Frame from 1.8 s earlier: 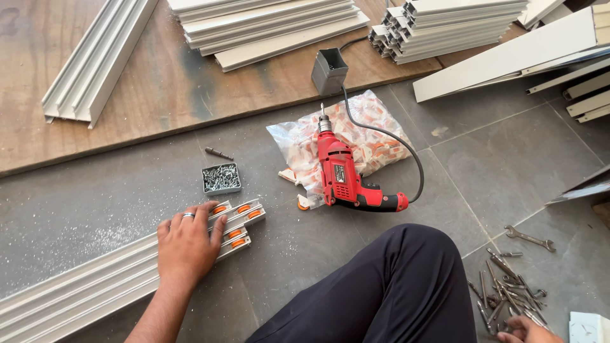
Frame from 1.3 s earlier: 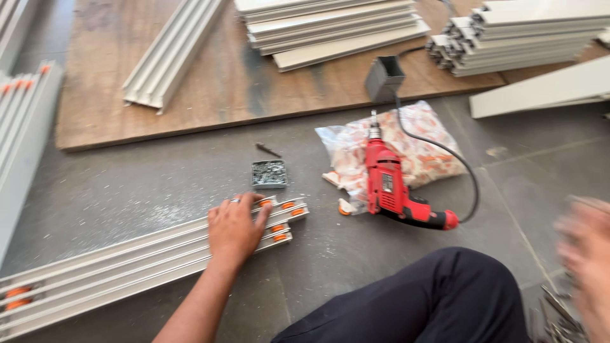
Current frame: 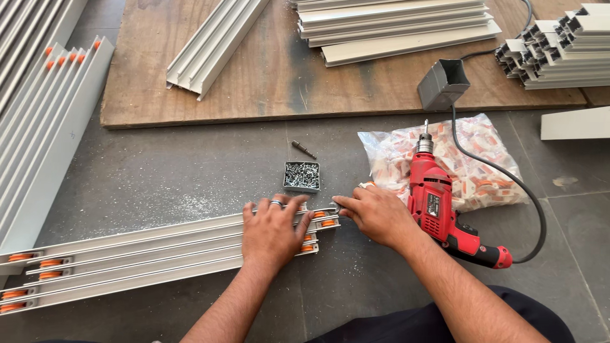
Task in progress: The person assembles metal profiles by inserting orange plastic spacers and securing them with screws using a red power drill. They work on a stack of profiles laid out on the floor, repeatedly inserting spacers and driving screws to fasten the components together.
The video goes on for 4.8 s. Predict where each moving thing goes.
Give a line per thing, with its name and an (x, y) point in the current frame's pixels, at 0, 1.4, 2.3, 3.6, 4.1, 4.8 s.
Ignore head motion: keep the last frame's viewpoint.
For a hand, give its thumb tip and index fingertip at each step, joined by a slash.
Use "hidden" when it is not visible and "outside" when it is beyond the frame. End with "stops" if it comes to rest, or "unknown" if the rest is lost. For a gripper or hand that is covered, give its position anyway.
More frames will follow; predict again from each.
left hand: (309, 215)/(301, 198) (331, 233)/(311, 208) (332, 234)/(312, 208) (335, 234)/(319, 209) stops
right hand: (342, 214)/(336, 197) (340, 208)/(339, 198) (344, 211)/(345, 204) (334, 211)/(339, 205) (333, 214)/(334, 213) (336, 218)/(330, 198)

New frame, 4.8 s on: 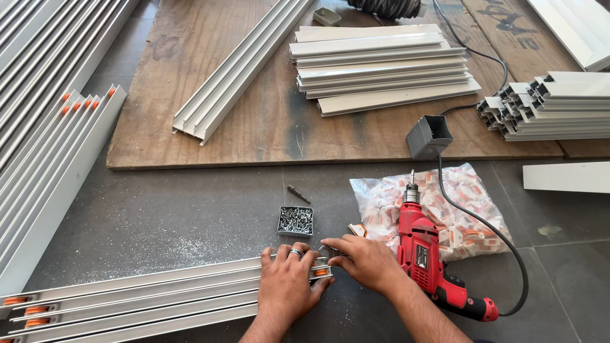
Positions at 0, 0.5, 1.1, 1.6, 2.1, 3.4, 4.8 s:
steel open-end wrench: (337, 252) (336, 254) (350, 249) (361, 273) (355, 265) (338, 267) (334, 263)
right hand: (331, 263)/(326, 243) (330, 259)/(341, 254) (342, 257)/(353, 254) (371, 267)/(373, 263) (370, 267)/(364, 262) (338, 269)/(340, 264) (334, 265)/(345, 268)

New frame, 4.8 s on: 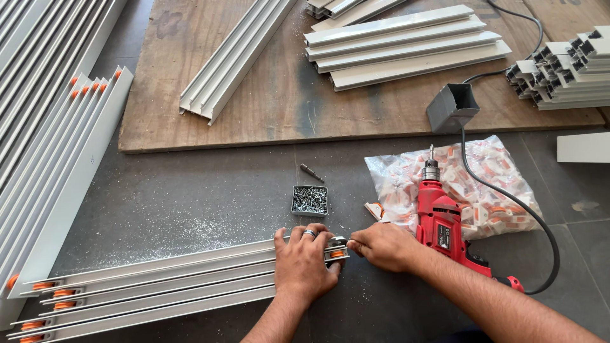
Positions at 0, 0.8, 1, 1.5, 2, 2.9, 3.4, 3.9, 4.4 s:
red power drill: (442, 233) (442, 233) (442, 233) (442, 233) (442, 233) (440, 233) (489, 214) (420, 210) (416, 224)
steel open-end wrench: (351, 242) (353, 242) (355, 241) (355, 241) (376, 235) (511, 265) stops
left hand: (335, 265)/(328, 238) (333, 264)/(330, 237) (334, 265)/(329, 237) (335, 264)/(331, 238) (347, 267)/(330, 223) (278, 301)/(281, 228) (303, 221)/(297, 203) (318, 200)/(315, 196) (292, 190)/(289, 190)
right hand: (350, 245)/(361, 248) (351, 242)/(365, 255) (350, 242)/(366, 261) (353, 243)/(366, 257) (376, 236)/(385, 246) (413, 266)/(440, 205) (507, 238)/(482, 200) (448, 216)/(412, 192) (452, 233)/(408, 213)

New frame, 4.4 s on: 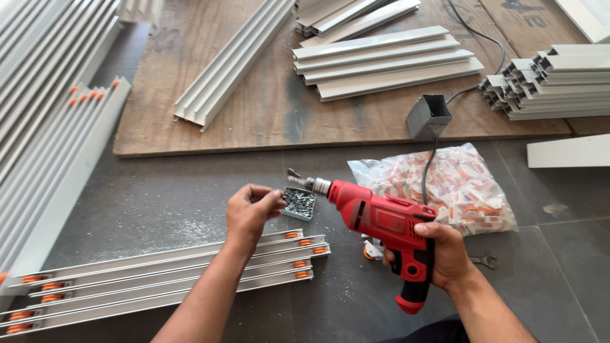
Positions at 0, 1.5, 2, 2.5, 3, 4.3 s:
red power drill: (389, 221) (364, 249) (332, 264) (326, 264) (311, 270) (298, 283)
left hand: (278, 192)/(275, 193) (299, 298)/(305, 260) (297, 291)/(302, 262) (296, 288)/(301, 259) (296, 288)/(301, 256) (293, 287)/(278, 225)
right hand: (422, 229)/(385, 213) (366, 255)/(351, 220) (338, 279)/(325, 237) (339, 278)/(325, 230) (324, 285)/(309, 244) (322, 308)/(297, 254)

